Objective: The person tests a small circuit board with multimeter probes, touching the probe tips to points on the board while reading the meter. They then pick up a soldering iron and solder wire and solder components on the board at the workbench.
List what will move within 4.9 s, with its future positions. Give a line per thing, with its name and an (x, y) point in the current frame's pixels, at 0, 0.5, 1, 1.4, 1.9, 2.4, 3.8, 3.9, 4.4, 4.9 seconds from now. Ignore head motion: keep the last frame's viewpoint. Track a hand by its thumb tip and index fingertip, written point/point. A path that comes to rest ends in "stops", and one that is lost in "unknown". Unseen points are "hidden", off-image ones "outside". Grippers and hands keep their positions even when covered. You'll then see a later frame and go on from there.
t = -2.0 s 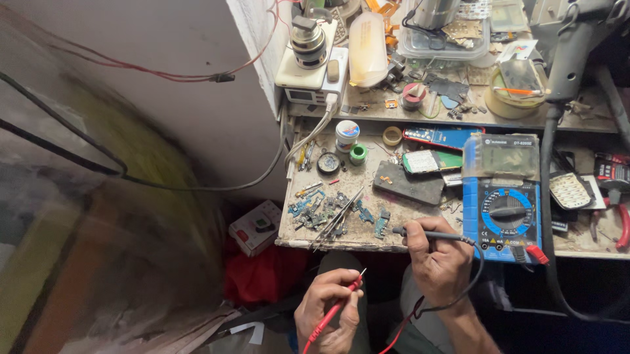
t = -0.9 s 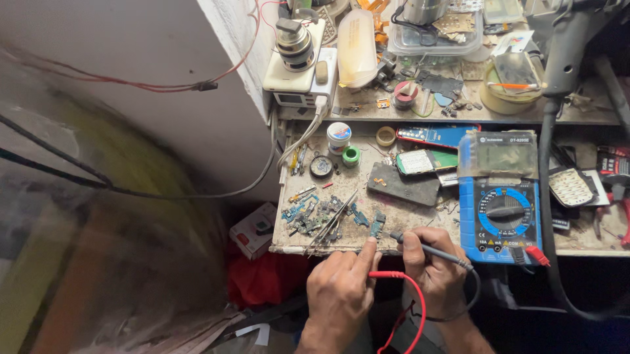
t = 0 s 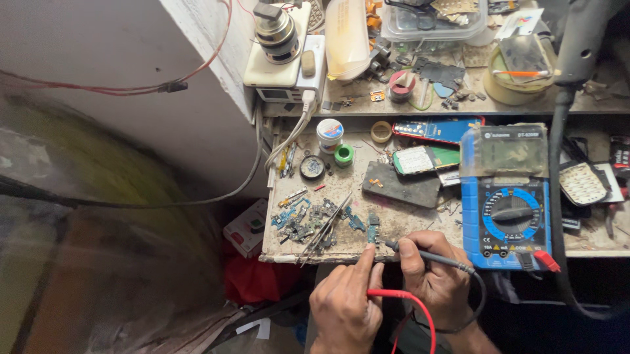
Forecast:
red multimeter probe: (375, 292) outside outside outside outside outside outside outside outside outside
black multimeter probe: (425, 255) (465, 313) outside outside outside outside hidden hidden outside outside
metal tweezers: (327, 226) (327, 226) (327, 226) (327, 226) (327, 226) (327, 226) (327, 226) (327, 226) (314, 270) (324, 220)
small blue-green circuit board: (373, 229) (379, 247) stops
left hand: (381, 266)/(369, 243) (385, 346)/(368, 348) outside outside outside outside outside outside outside outside
right hand: (404, 242)/(408, 245) (434, 296)/(436, 294) outside outside outside outside unknown

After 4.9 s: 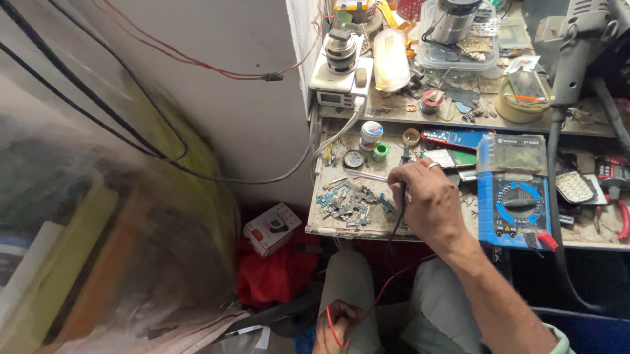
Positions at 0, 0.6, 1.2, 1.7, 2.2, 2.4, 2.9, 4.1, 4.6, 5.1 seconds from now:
red multimeter probe: (329, 316) (336, 312) (359, 234) (400, 176) (401, 173) (404, 176) (402, 187) (364, 165) (363, 162) (367, 157)
black multimeter probe: (405, 177) (445, 194) (459, 208) (462, 187) (464, 183) (462, 186) (466, 189) (441, 168) stops
left hand: (348, 314)/(358, 306) (352, 305)/(360, 300) (368, 205)/(354, 208) (412, 172)/(391, 145) (411, 180)/(388, 131) (401, 181)/(391, 129) (406, 196)/(395, 146) (383, 159)/(382, 146) (383, 159)/(380, 145) (384, 161)/(379, 151)
right hand: (395, 184)/(395, 180) (423, 204)/(427, 200) (436, 206)/(444, 204) (439, 186)/(448, 183) (441, 184)/(450, 180) (441, 185)/(448, 182) (453, 188)/(452, 182) (420, 168)/(421, 161) (427, 161)/(422, 166) (422, 164)/(420, 168)

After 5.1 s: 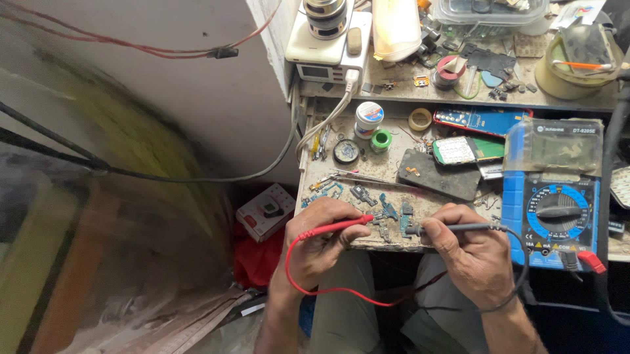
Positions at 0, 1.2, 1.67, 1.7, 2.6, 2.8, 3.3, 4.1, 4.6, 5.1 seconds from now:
red multimeter probe: (340, 225) (345, 229) (342, 228) (342, 228) (336, 222) (336, 220) (363, 249) (384, 240) stops
black multimeter probe: (455, 228) (443, 238) (435, 237) (435, 237) (435, 236) (448, 230) (474, 248) (471, 229) stops
left hand: (367, 233)/(359, 216) (368, 231)/(360, 221) (365, 230)/(358, 222) (364, 230)/(357, 222) (358, 223)/(351, 218) (357, 220)/(350, 215) (390, 251)/(382, 242) (408, 241)/(401, 231) stops
right hand: (430, 225)/(426, 228) (413, 239)/(412, 235) (406, 239)/(406, 232) (406, 239)/(406, 232) (407, 238)/(408, 233) (426, 224)/(424, 225) (445, 233)/(451, 240) (443, 217)/(447, 221) stops

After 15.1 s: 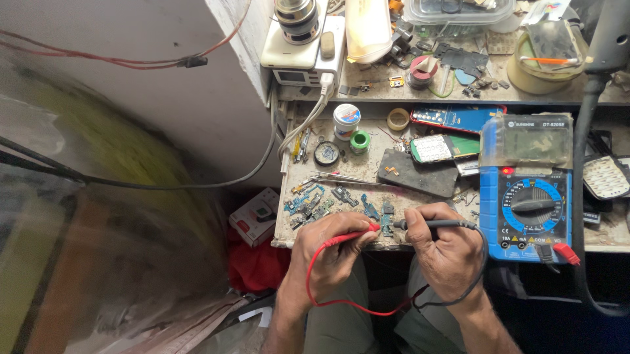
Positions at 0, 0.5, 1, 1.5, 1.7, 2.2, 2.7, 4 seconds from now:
red multimeter probe: (351, 235) (351, 235) (352, 235) (352, 235) (352, 235) (351, 236) (351, 236) (361, 285)
black multimeter probe: (436, 223) (442, 223) (440, 223) (442, 223) (442, 224) (440, 224) (438, 223) (483, 278)
left hand: (374, 238)/(368, 227) (375, 238)/(367, 227) (376, 238)/(368, 227) (376, 238)/(368, 227) (375, 238)/(367, 227) (375, 238)/(367, 227) (376, 238)/(366, 227) (384, 289)/(378, 278)
right hand: (408, 215)/(411, 218) (413, 212)/(417, 217) (412, 212)/(416, 217) (413, 210)/(417, 217) (413, 211)/(417, 218) (412, 212)/(418, 219) (410, 213)/(414, 221) (455, 258)/(453, 265)

